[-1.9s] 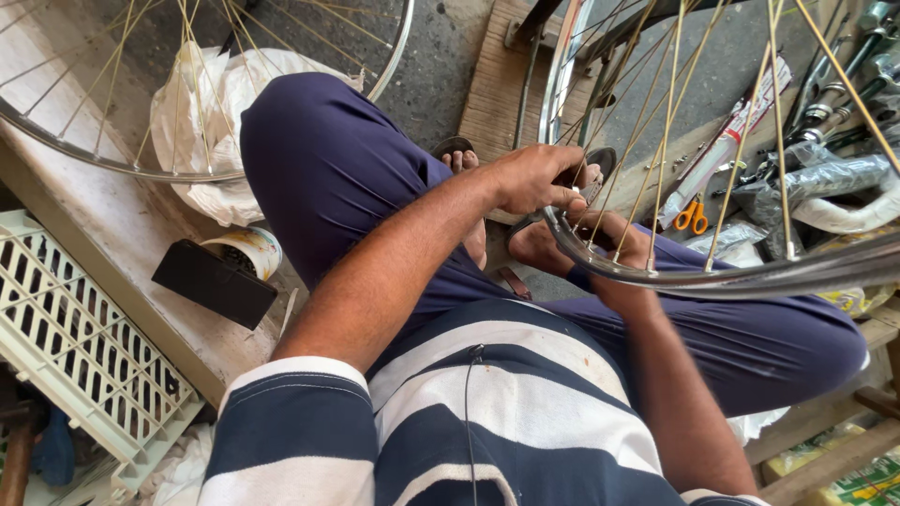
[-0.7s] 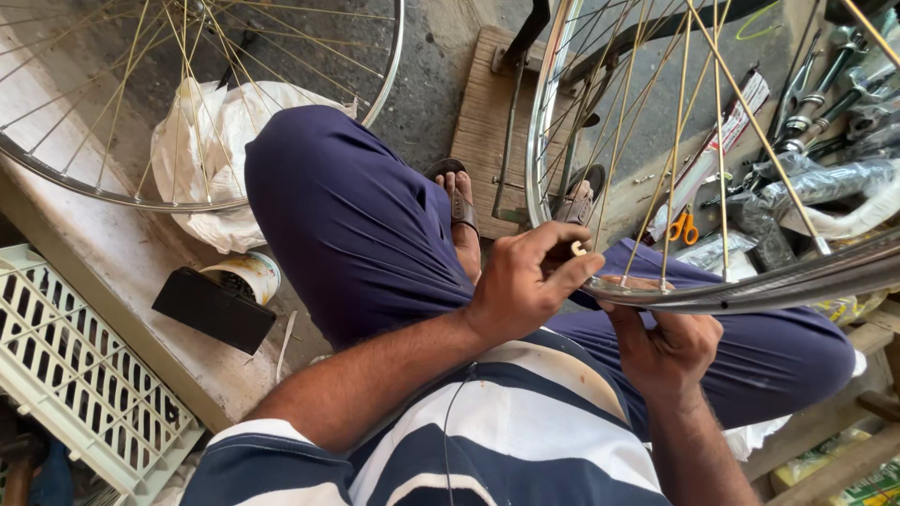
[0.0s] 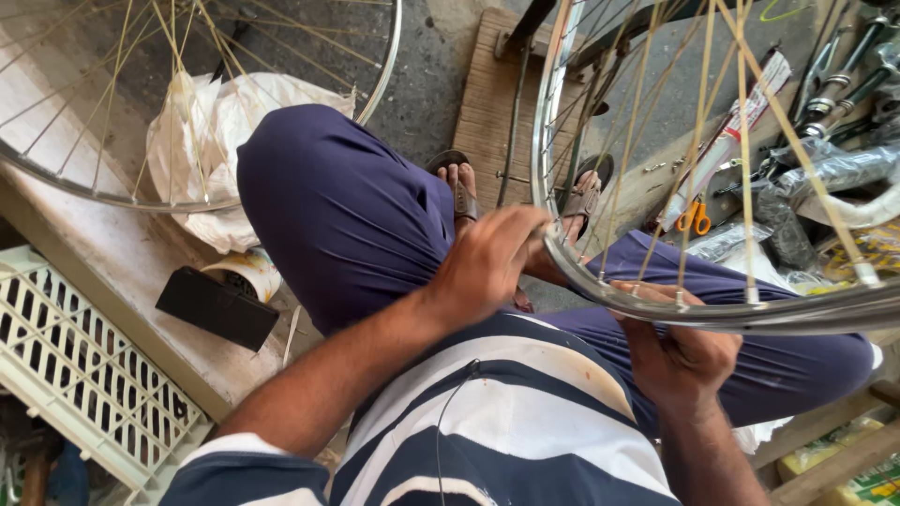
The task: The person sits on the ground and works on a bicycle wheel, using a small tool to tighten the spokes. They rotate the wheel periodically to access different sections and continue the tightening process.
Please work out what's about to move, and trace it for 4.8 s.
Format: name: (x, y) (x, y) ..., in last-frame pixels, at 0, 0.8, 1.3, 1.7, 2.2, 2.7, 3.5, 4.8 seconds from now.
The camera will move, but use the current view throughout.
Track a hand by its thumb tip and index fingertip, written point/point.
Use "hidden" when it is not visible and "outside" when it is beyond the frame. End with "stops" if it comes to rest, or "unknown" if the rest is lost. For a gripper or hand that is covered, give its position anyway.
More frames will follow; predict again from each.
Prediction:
chrome bicycle wheel with gold spokes: (724, 148) (721, 152) (718, 155) (722, 147) (674, 135) (696, 140) (723, 151) (723, 145)
small round metal spoke wrench: (581, 234) (578, 225) (585, 226) (592, 229) (602, 233) (574, 221) (584, 252) (569, 208)
left hand: (540, 242)/(546, 218) (565, 230)/(593, 179) (592, 237)/(592, 212) (605, 234)/(584, 208) (608, 263)/(594, 230) (600, 152)/(578, 134) (601, 143)/(577, 124) (585, 223)/(571, 184)
right hand: (623, 296)/(626, 288) (635, 294)/(644, 288) (638, 301)/(652, 287) (606, 291)/(605, 288) (645, 261)/(637, 251) (582, 231)/(576, 209) (586, 249)/(577, 246) (563, 253)/(569, 237)

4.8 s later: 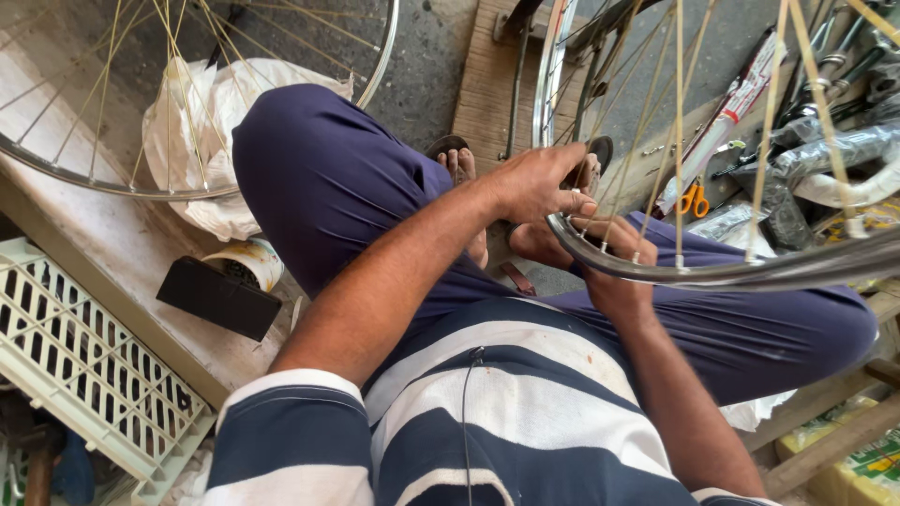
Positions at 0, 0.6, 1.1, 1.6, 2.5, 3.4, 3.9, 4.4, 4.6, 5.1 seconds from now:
chrome bicycle wheel with gold spokes: (731, 126) (731, 111) (729, 123) (724, 134) (717, 134) (744, 105) outside outside outside (732, 161)
small round metal spoke wrench: (574, 195) (583, 194) (569, 213) (570, 218) (565, 200) (553, 195) hidden hidden hidden (598, 174)
left hand: (590, 210)/(576, 171) (592, 216)/(572, 164) (595, 134)/(587, 104) (579, 144)/(585, 135) (589, 157)/(587, 148) (579, 178)/(576, 153) (845, 313)/(823, 266) (830, 315)/(829, 273) (824, 308)/(813, 272) (547, 254)/(548, 245)
right hand: (569, 240)/(575, 224) (610, 205)/(605, 198) (581, 198)/(574, 206) (576, 205)/(578, 211) (574, 190)/(573, 177) (559, 197)/(550, 189) (560, 207)/(543, 209) (555, 199)/(556, 208) (552, 196)/(550, 194) (611, 168)/(613, 165)

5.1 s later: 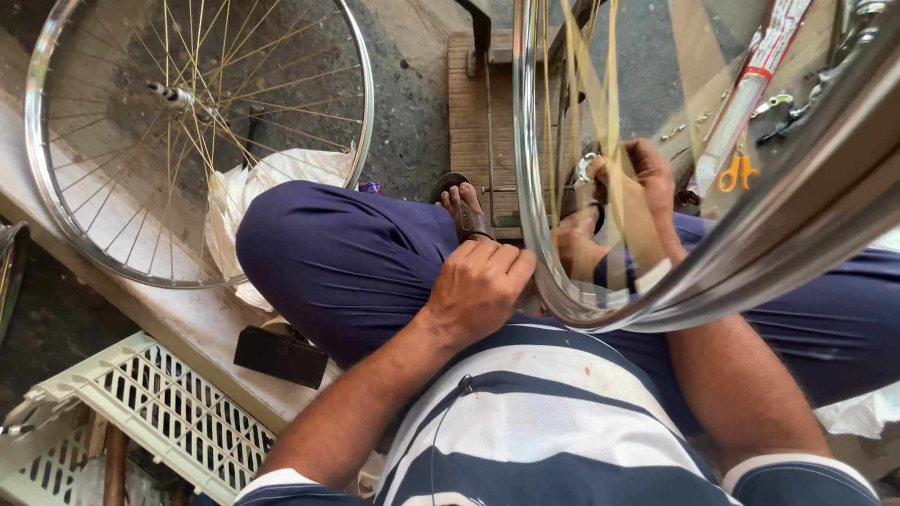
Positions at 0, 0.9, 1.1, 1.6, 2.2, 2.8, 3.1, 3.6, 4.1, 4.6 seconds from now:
chrome bicycle wheel with gold spokes: (689, 134) (679, 137) (679, 138) (676, 139) (677, 140) (674, 142) (666, 144) (684, 148) (683, 142) (677, 136)
small round metal spoke wrench: (588, 167) (590, 167) (579, 180) (571, 182) (570, 182) (571, 188) (572, 185) (577, 181) (574, 185) (565, 182)
left hand: (521, 274)/(521, 265) (532, 271)/(528, 255) (536, 273)/(529, 257) (570, 300)/(552, 290) (516, 259)/(518, 239) (570, 315)/(529, 256) (577, 225)/(569, 121) (500, 186)/(529, 190) (486, 206)/(476, 201) (496, 258)/(496, 240)
right hand: (597, 158)/(602, 153) (606, 172)/(596, 166) (603, 181)/(591, 173) (577, 184)/(569, 185) (575, 181)/(567, 183) (580, 164)/(570, 195) (586, 160)/(575, 185) (595, 166)/(585, 169) (585, 160)/(575, 187) (576, 174)/(577, 186)

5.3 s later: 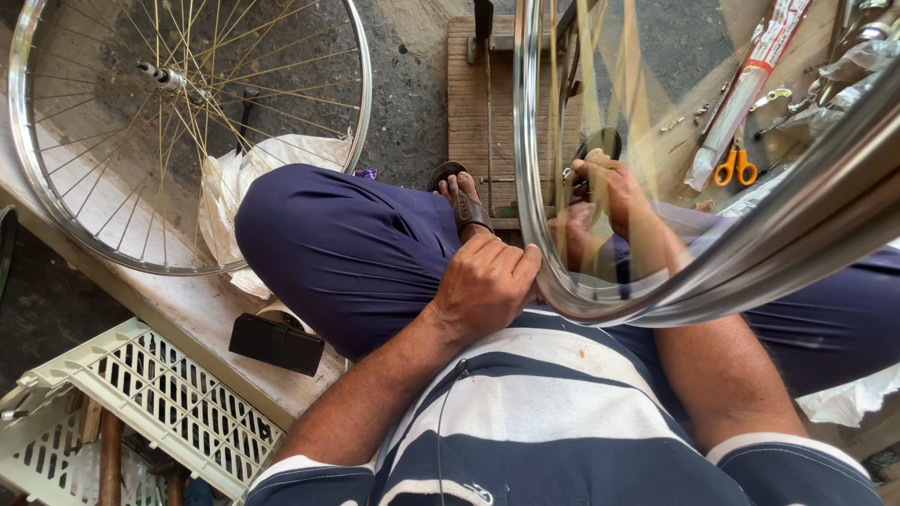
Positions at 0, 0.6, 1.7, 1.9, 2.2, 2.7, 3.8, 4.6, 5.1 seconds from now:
chrome bicycle wheel with gold spokes: (689, 134) (687, 134) (683, 123) (690, 121) (692, 108) (673, 99) (679, 106) (689, 102) (689, 107)
small round metal spoke wrench: (570, 173) (571, 174) (559, 225) (564, 225) (580, 234) (567, 240) (555, 242) (581, 242) (606, 252)
left hand: (535, 264)/(532, 250) (535, 262)/(532, 248) (566, 168)/(556, 167) (570, 176)/(561, 172) (573, 204)/(556, 167) (585, 261)/(565, 237) (547, 140)/(540, 122) (565, 150)/(561, 152) (565, 151)/(557, 150)
right hand: (578, 162)/(579, 171) (580, 162)/(572, 176) (560, 212)/(558, 183) (564, 219)/(562, 192) (566, 245)/(573, 223) (579, 286)/(576, 274) (567, 250)/(552, 208) (593, 245)/(591, 221) (610, 261)/(616, 251)

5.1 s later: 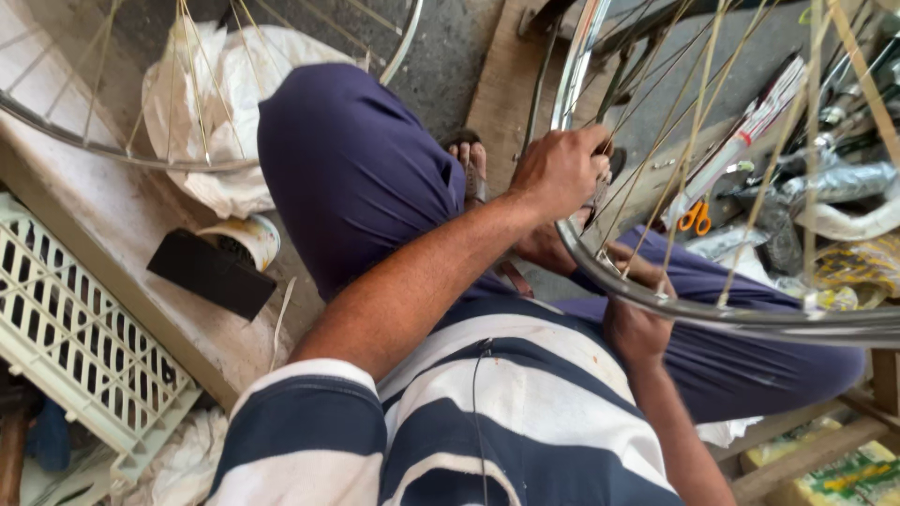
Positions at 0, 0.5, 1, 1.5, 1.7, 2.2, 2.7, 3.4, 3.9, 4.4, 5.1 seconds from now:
chrome bicycle wheel with gold spokes: (738, 155) (735, 148) (734, 150) (747, 140) (751, 140) (749, 147) (744, 156) (751, 154) (756, 148) outside (748, 179)
small round metal spoke wrench: (613, 263) (596, 208) (588, 213) (593, 203) (596, 208) (581, 217) (584, 202) (602, 197) (576, 203) (586, 200) (598, 196)
left hand: (607, 158)/(596, 154) (613, 165)/(608, 160) (614, 168)/(610, 161) (613, 228)/(591, 195) (603, 210)/(588, 169) (629, 183)/(607, 106) (612, 158)/(613, 146) (609, 220)/(615, 192) (588, 221)/(585, 179) outside (569, 256)/(571, 237)
right hand: (615, 272)/(622, 264) (598, 225)/(614, 188) (597, 201)/(599, 189) (626, 212)/(617, 208) (614, 201)/(604, 196) (591, 209)/(582, 207) (597, 191)/(595, 172) (613, 216)/(612, 198) (589, 201)/(580, 189) (586, 199)/(587, 189) (615, 192)/(621, 188)

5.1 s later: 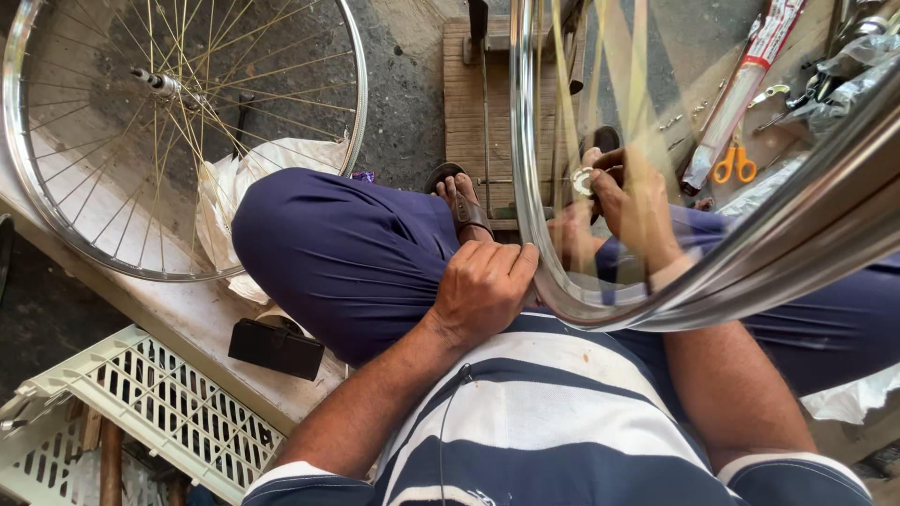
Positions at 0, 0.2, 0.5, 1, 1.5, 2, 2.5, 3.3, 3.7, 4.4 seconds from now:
chrome bicycle wheel with gold spokes: (689, 134) (688, 136) (688, 138) (687, 139) (692, 140) (693, 137) (679, 122) (686, 115) (684, 118) (665, 112)
small round metal spoke wrench: (584, 181) (582, 181) (579, 181) (582, 185) (583, 183) (584, 182) (583, 180) (554, 214) (562, 207) (562, 233)
left hand: (530, 263)/(527, 246) (535, 265)/(527, 250) (546, 270)/(534, 253) (526, 268)/(527, 256) (542, 271)/(532, 251) (550, 275)/(533, 251) (553, 290)/(540, 276) (562, 161)/(556, 166) (571, 225)/(573, 204) (568, 254)/(588, 236)
right hand: (599, 172)/(606, 165) (594, 170)/(606, 165) (589, 169)/(595, 169) (596, 177)/(602, 161) (596, 168)/(602, 169) (594, 169)/(601, 166) (590, 171)/(596, 166) (552, 205)/(557, 184) (574, 247)/(567, 221) (582, 290)/(584, 275)

